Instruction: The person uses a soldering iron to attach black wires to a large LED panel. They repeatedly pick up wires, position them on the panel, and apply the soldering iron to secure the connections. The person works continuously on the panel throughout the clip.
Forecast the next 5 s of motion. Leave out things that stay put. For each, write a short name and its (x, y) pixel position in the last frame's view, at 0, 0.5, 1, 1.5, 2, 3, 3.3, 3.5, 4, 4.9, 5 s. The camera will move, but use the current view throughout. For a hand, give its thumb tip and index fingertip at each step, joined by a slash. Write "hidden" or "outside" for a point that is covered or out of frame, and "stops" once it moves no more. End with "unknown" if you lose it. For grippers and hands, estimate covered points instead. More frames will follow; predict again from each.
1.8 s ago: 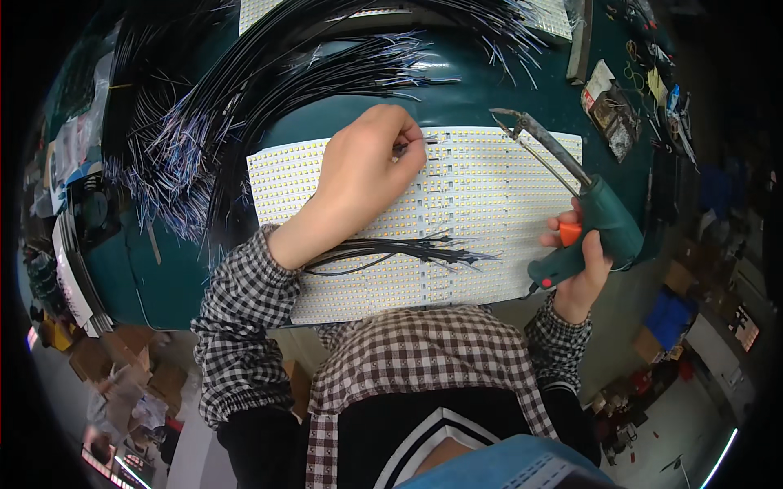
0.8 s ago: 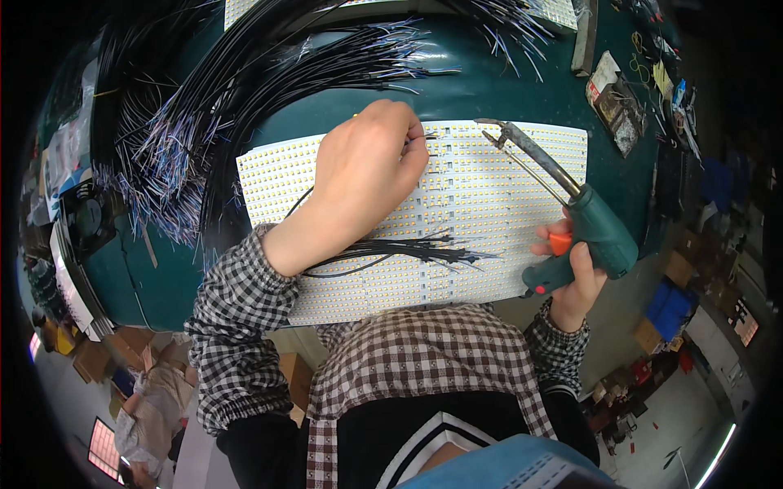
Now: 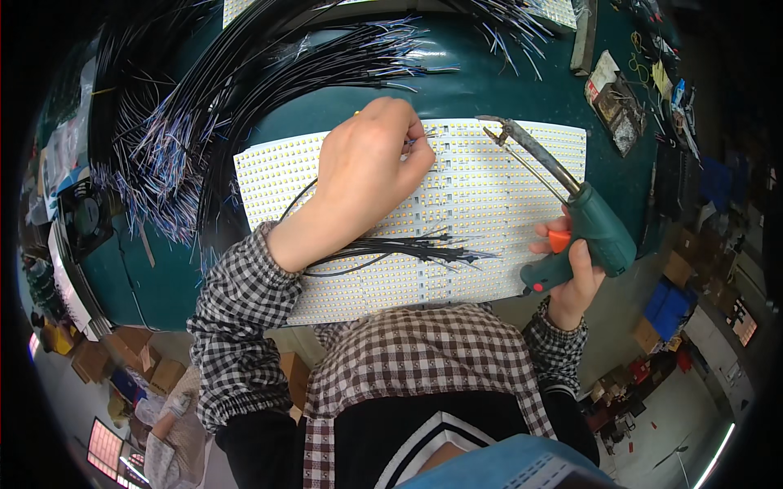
green soldering gun: (592, 209) (583, 212) (573, 215) (572, 205) (566, 204) (562, 202) (569, 204) (570, 204) (581, 202) (570, 203) (570, 203)

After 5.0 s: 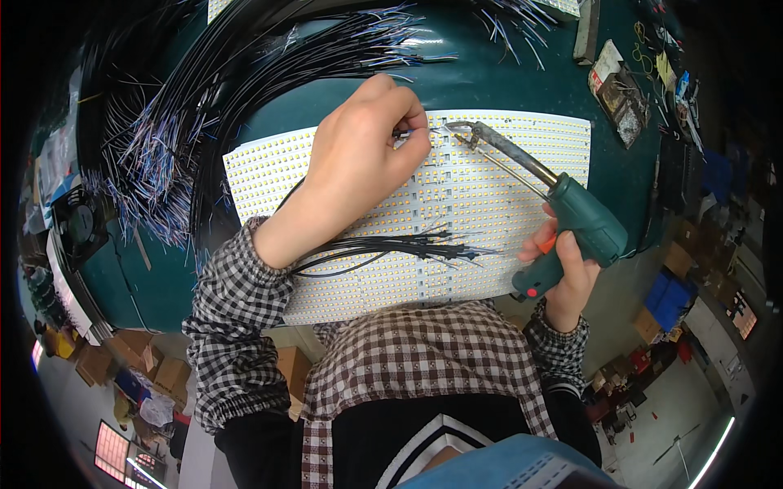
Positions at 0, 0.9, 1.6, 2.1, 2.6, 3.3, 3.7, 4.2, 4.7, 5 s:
green soldering gun: (574, 199) (570, 199) (567, 198) (578, 200) (605, 192) (603, 187) (601, 181) (600, 183) (602, 193) (605, 205)
black wire: (289, 194) (288, 193) (289, 193) (289, 193) (289, 166) (254, 147) stops
black wire: hidden hidden hidden hidden hidden hidden hidden (386, 188) (279, 228) (278, 230)
left hand: (418, 130)/(411, 126) (414, 129)/(411, 126) (418, 132)/(411, 128) (417, 130)/(410, 127) (286, 198)/(273, 172) (356, 162)/(363, 141) (399, 240)/(398, 228) (368, 198)/(367, 186) (416, 175)/(409, 168) (414, 175)/(409, 166)
right hand: (568, 230)/(550, 202) (564, 229)/(548, 201) (561, 228)/(546, 201) (573, 228)/(554, 202) (609, 212)/(577, 186) (605, 206)/(574, 180) (605, 204)/(572, 176) (603, 206)/(571, 178) (605, 217)/(572, 188) (608, 234)/(575, 197)

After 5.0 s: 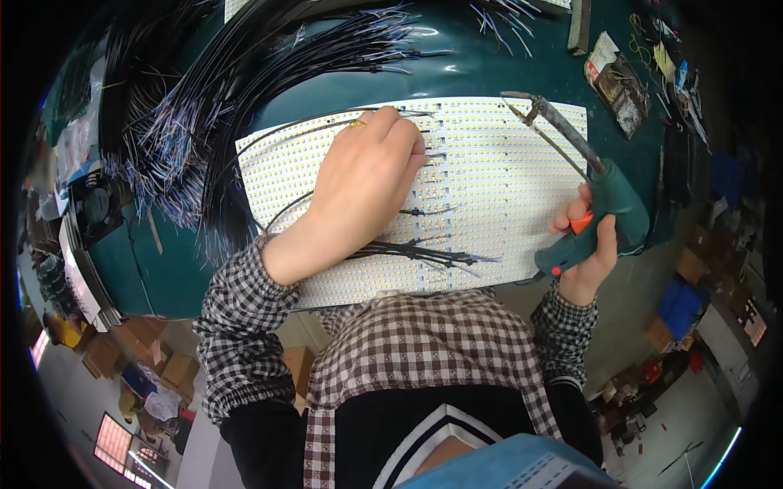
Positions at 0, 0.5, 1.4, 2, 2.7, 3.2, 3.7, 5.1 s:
green soldering gun: (611, 188) (609, 198) (574, 207) (565, 205) (561, 204) (568, 205) (578, 202) (570, 205)
black wire: (286, 207) (281, 198) (293, 185) (293, 185) (292, 186) (292, 186) hidden (296, 193)
left hand: (417, 157)/(412, 148) (409, 134)/(402, 128) (417, 134)/(409, 129) stops
right hand: (614, 217)/(581, 183) (603, 230)/(580, 194) (562, 240)/(555, 205) (550, 239)/(547, 206) (547, 237)/(542, 216) (557, 238)/(551, 205) (570, 233)/(560, 200) (558, 237)/(550, 204)

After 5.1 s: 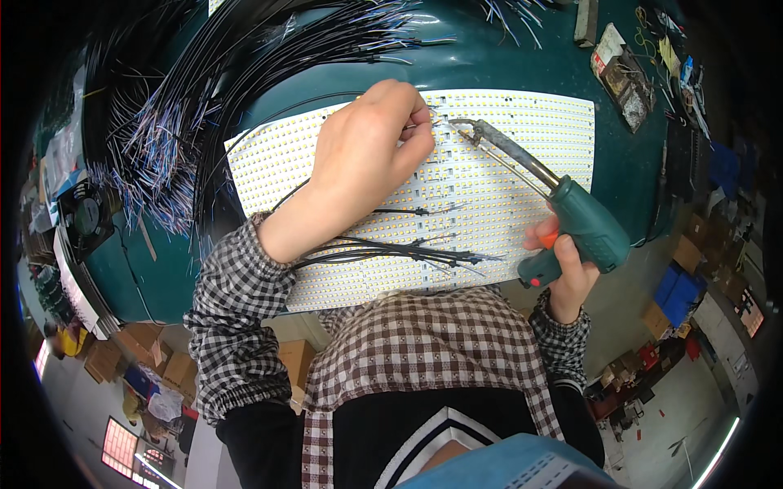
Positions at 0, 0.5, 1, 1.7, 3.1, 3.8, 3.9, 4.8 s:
green soldering gun: (575, 203) (569, 201) (566, 202) (615, 194) (617, 205) (621, 209) (622, 209) (618, 225)
black wire: (290, 194) (290, 194) (289, 195) (318, 179) hidden hidden hidden hidden
left hand: (419, 126)/(414, 122) (422, 128)/(413, 125) (421, 128)/(411, 126) (428, 139)/(419, 121) (218, 363)/(198, 353) (179, 354)/(165, 347) (179, 354)/(165, 346) (188, 355)/(173, 344)
right hand: (563, 236)/(554, 201) (556, 235)/(550, 203) (552, 236)/(548, 204) (627, 197)/(598, 172) (623, 214)/(599, 175) (632, 217)/(608, 173) (633, 217)/(609, 174) (625, 234)/(601, 195)

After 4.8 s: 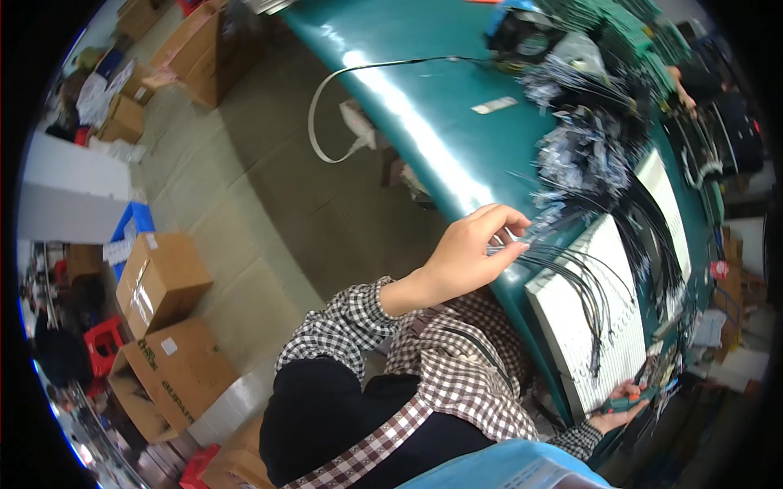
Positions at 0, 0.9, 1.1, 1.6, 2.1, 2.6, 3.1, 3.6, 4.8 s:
green soldering gun: (644, 396) (632, 392) (631, 390) (630, 389) (629, 388) (629, 393) (619, 393) (615, 393) (606, 388)
black wire: hidden (627, 311) (609, 304) (618, 269) stops
black wire: (611, 331) (611, 331) (611, 331) (611, 331) (594, 296) (592, 293) (590, 289) (587, 287) (584, 284)
left hand: (520, 247)/(525, 226) (614, 320)/(625, 309) (606, 308)/(615, 298) (601, 324)/(612, 319) (601, 330)/(604, 325) (607, 319)/(608, 314) (603, 318)/(605, 314) stops
right hand: (645, 400)/(644, 383) (630, 402)/(626, 384) (628, 402)/(624, 384) (627, 401)/(623, 382) (626, 400)/(620, 381) (624, 406)/(617, 385) (615, 402)/(608, 386) (610, 401)/(606, 386) (597, 397)/(596, 386)

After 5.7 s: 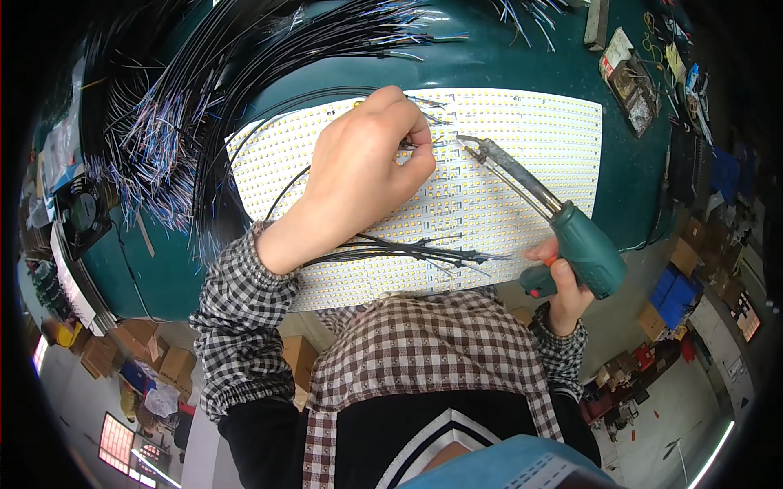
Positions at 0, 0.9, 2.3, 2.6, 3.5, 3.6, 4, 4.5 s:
green soldering gun: (575, 226) (581, 225) (562, 228) (568, 229) (600, 231) (601, 232) (601, 234) (589, 237)
black wire: hidden hidden hidden hidden (294, 229) (293, 227) (274, 238) (282, 225)
right hand: (555, 262)/(550, 238) (565, 260)/(558, 228) (544, 260)/(540, 237) (549, 263)/(544, 238) (586, 261)/(579, 220) (587, 261)/(578, 220) (586, 264)/(580, 220) (573, 269)/(570, 225)

